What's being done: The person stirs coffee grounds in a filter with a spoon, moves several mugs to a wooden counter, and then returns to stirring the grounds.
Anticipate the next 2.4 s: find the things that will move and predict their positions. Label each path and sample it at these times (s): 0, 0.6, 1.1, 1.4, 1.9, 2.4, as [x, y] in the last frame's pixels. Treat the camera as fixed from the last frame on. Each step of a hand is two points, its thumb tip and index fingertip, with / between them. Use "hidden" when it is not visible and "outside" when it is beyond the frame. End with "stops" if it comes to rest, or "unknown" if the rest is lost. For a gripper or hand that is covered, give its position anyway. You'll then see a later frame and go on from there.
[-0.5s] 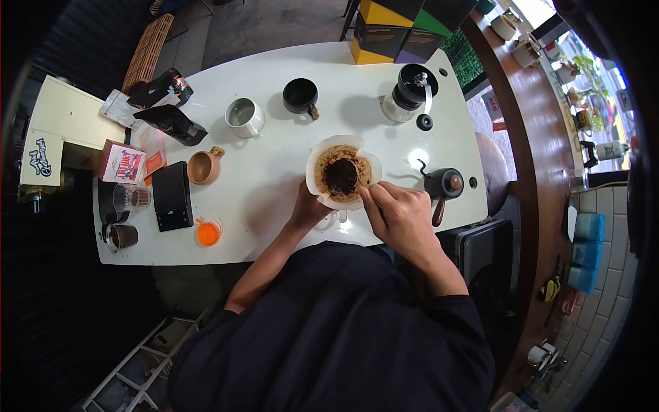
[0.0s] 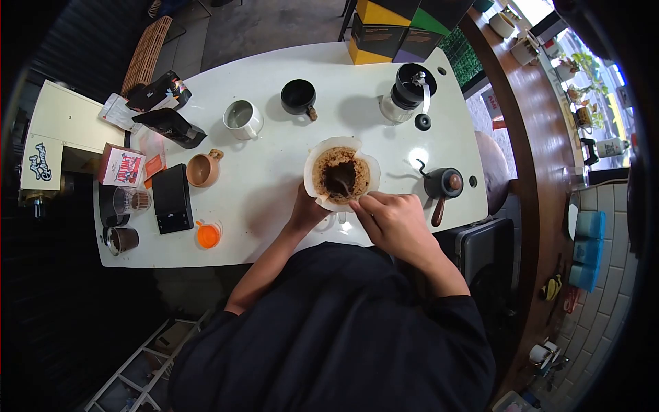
right hand: [356, 205]/[372, 215] [360, 203]/[378, 216] [353, 202]/[369, 212] [359, 202]/[373, 210] [365, 190]/[377, 201] [355, 210]/[371, 218]

